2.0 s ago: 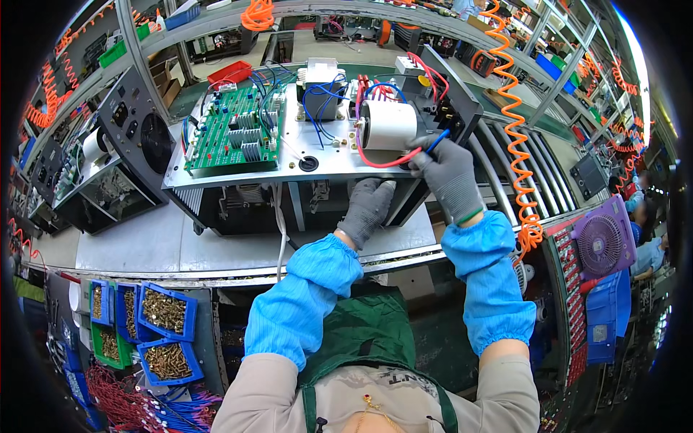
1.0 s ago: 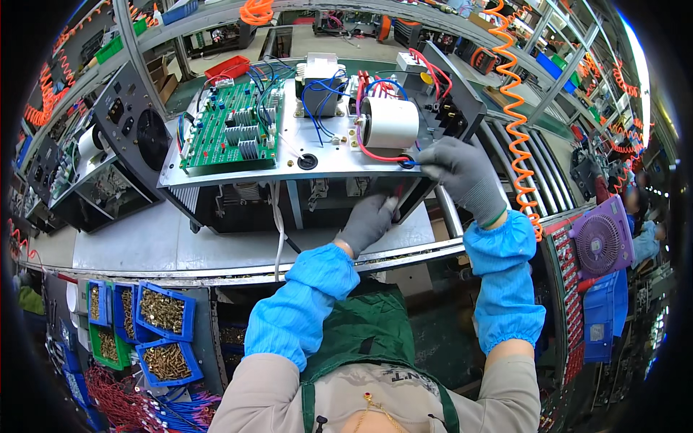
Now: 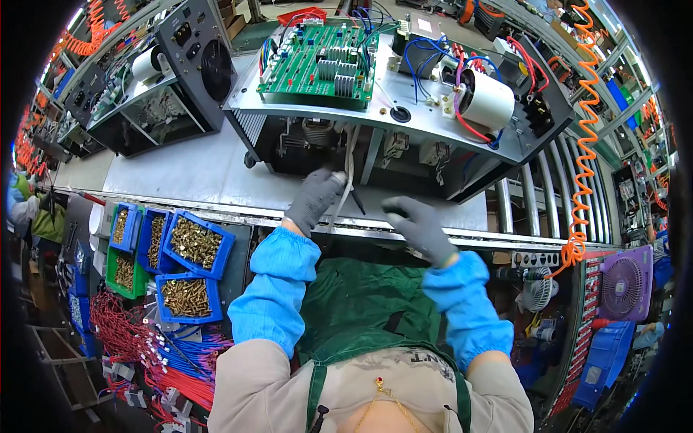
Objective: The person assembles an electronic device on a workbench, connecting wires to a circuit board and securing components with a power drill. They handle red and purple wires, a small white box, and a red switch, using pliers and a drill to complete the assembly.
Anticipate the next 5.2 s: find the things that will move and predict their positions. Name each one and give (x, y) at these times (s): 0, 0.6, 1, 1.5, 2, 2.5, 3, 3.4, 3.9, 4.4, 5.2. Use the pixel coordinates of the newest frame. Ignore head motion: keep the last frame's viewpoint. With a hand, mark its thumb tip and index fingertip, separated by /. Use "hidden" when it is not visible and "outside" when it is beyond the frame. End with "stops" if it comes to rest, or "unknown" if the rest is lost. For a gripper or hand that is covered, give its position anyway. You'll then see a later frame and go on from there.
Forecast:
white cable with black tip: (346, 189) (383, 182) (392, 187) (346, 170) (307, 139) (324, 154) (374, 165) (423, 178) (411, 182) hidden hidden
left hand: (341, 175)/(338, 183) (397, 204)/(400, 203) (405, 199)/(414, 197) (377, 221)/(392, 205) (302, 193)/(311, 186) (352, 181)/(347, 180) (382, 169)/(358, 149) (384, 170)/(371, 136) (383, 172)/(370, 141) (363, 188)/(361, 160) (358, 193)/(351, 171)
right hand: (392, 217)/(388, 205) (386, 271)/(366, 274) (416, 263)/(392, 268) (397, 226)/(397, 217) (383, 198)/(389, 196) (378, 186)/(385, 181) (407, 192)/(408, 187) (455, 218)/(456, 207) (432, 193)/(434, 186) (394, 234)/(382, 226) (374, 216)/(361, 223)

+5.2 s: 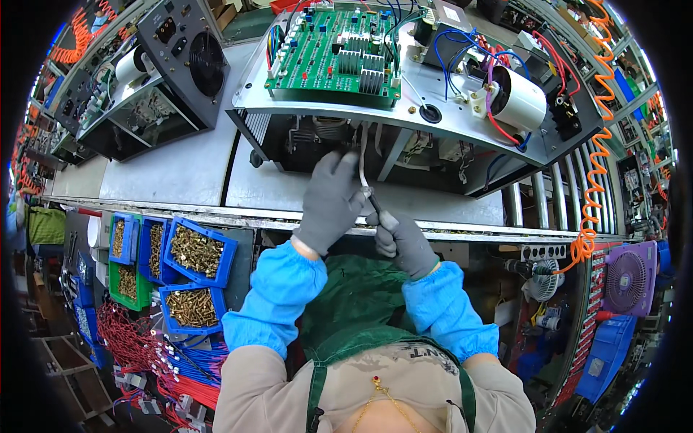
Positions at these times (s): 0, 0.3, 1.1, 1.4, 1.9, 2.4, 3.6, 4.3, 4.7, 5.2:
white cable with black tip: (363, 173) (351, 145) (346, 138) hidden hidden hidden hidden hidden hidden hidden
red and black twisted wire with white connector: hidden hidden hidden hidden hidden hidden (131, 335) (88, 368) hidden (224, 230)
left hand: (367, 192)/(359, 168) (352, 193)/(367, 180) (368, 165)/(374, 155) (400, 162)/(347, 126) (400, 159)/(374, 118) (398, 166)/(389, 136) (146, 318)/(140, 312) unknown
right hand: (384, 216)/(370, 223) (393, 202)/(395, 198) (393, 171)/(397, 166) (400, 172)/(406, 169) (410, 172)/(413, 168) (424, 174)/(423, 165) (421, 174)/(426, 159) (423, 183)/(419, 181) (398, 207)/(394, 200) (364, 238)/(360, 237)

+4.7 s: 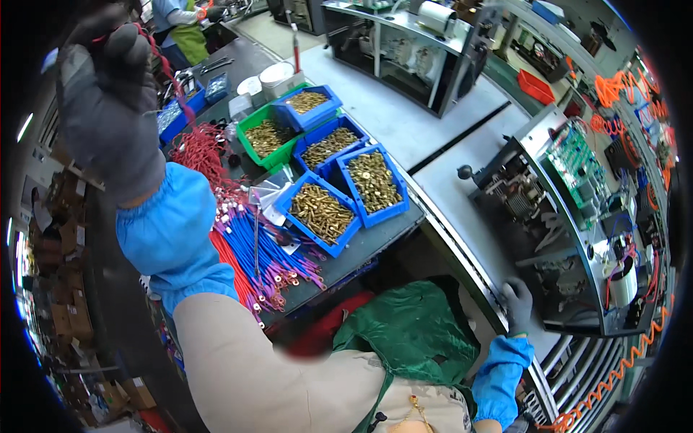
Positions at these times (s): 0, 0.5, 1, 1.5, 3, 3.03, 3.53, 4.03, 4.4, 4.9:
red and black twisted wire with white connector: (169, 74) (467, 199) (500, 212) (501, 213) (499, 252) (501, 250) (501, 260) (501, 269) (497, 266) (586, 249)
left hand: (78, 63)/(91, 30) (404, 67)/(434, 67) (452, 135)/(465, 136) (451, 135)/(463, 134) (521, 182)/(528, 184) (521, 183)/(529, 185) (527, 193)/(534, 194) (530, 204)/(535, 206) (542, 229)/(544, 234) (572, 256)/(569, 268)
right hand: (507, 288)/(507, 281) (485, 287)/(480, 285) (537, 271)/(545, 267) (545, 273)/(552, 269) (530, 271)/(538, 269) (530, 272)/(538, 271) (536, 277)/(542, 274) (539, 279)/(547, 272) (515, 273)/(527, 272) (595, 261)/(598, 251)

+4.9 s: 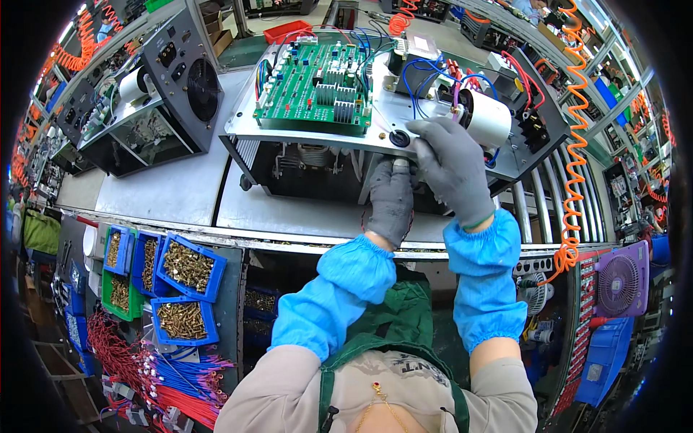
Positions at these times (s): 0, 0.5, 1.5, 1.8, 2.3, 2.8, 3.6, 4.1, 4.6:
red and black twisted wire with white connector: (400, 141) hidden hidden hidden hidden (363, 206) stops
small green circuit board with yellow and red components: hidden hidden outside outside outside (495, 348) (361, 274) (346, 279) (357, 269)
left hand: (402, 153)/(412, 165) (370, 162)/(388, 149) (396, 183)/(400, 160) (373, 151)/(374, 132) (448, 221)/(463, 215) (472, 345)/(480, 314) (354, 269)/(359, 260) (340, 274)/(344, 265) (354, 268)/(355, 260)
right hand: (422, 141)/(417, 129) (371, 141)/(380, 138) (435, 365)/(445, 352) outside outside (445, 339)/(484, 317) (470, 211)/(462, 186) (395, 156)/(388, 165) (397, 156)/(393, 166)

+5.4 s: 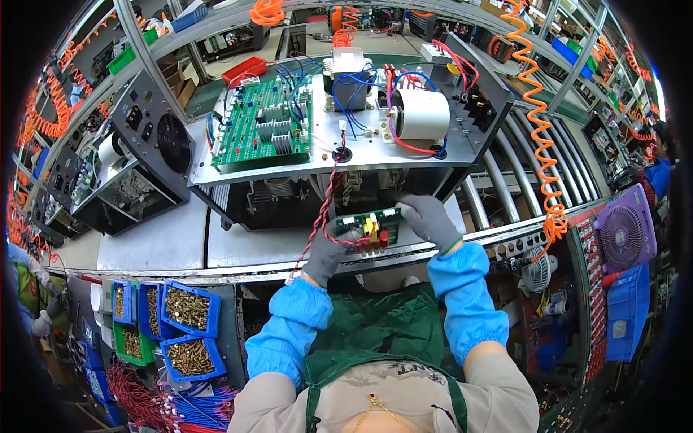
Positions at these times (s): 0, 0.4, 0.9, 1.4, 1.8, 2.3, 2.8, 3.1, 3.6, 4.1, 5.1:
small green circuit board with yellow and red components: (368, 229) (374, 215) (382, 208) (381, 208) (379, 205) (381, 194) (375, 191) (372, 189) (374, 186) (368, 186) (368, 186)
pneumatic screwdriver with orange coiled hose: hidden hidden hidden hidden hidden hidden hidden hidden hidden (500, 264) (335, 318)
left hand: (359, 232)/(360, 224) (366, 218)/(367, 205) (364, 217)/(367, 200) (349, 215)/(351, 207) (342, 202)/(345, 193) (360, 207)/(353, 209) (349, 202)/(360, 203) (368, 224)/(362, 222) (369, 225)/(361, 225) (361, 257)/(358, 247) (189, 309)/(180, 298)
right hand: (403, 206)/(399, 203) (402, 195)/(391, 202) (397, 204)/(392, 199) (403, 199)/(398, 196) (405, 195)/(402, 185) (402, 187)/(403, 178) (397, 172)/(401, 162) (402, 180)/(407, 176) (397, 190)/(411, 192) (497, 269)/(508, 255) (379, 333)/(359, 322)

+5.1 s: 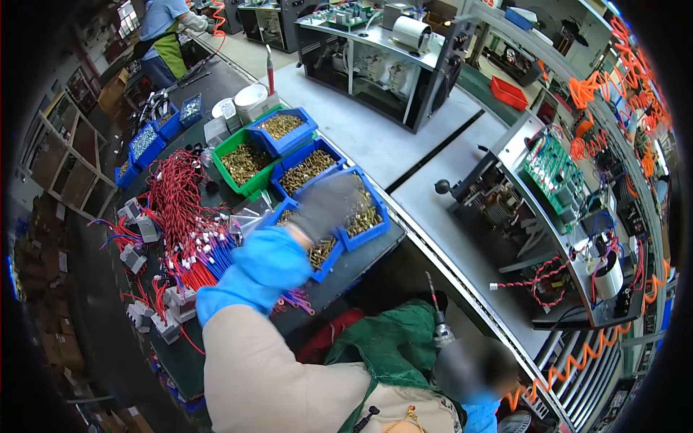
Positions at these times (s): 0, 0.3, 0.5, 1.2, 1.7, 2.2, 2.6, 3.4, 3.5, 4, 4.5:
pneumatic screwdriver with orange coiled hose: (442, 330) (453, 320) (453, 328) (460, 385) (470, 367) (474, 360) (483, 352) (497, 328) stops
small brass screw: hidden hidden (244, 153) (214, 132) (479, 261) (495, 285) (515, 289) hidden hidden hidden hidden
left hand: (350, 207)/(351, 191) (255, 159)/(245, 149) (253, 159)/(246, 150) (200, 132)/(206, 127) (477, 257)/(480, 257) (499, 278)/(496, 288) (506, 276)/(501, 289) (515, 283)/(514, 287) (515, 282)/(514, 287) (512, 281)/(512, 285) (506, 276)/(508, 284)
right hand: (462, 369)/(441, 346) (467, 368)/(442, 374) (463, 375)/(442, 369) (467, 408)/(445, 385) (470, 387)/(479, 355) (468, 377)/(484, 350) (493, 367)/(493, 341) (500, 334)/(513, 320) (509, 337)/(511, 319) stops

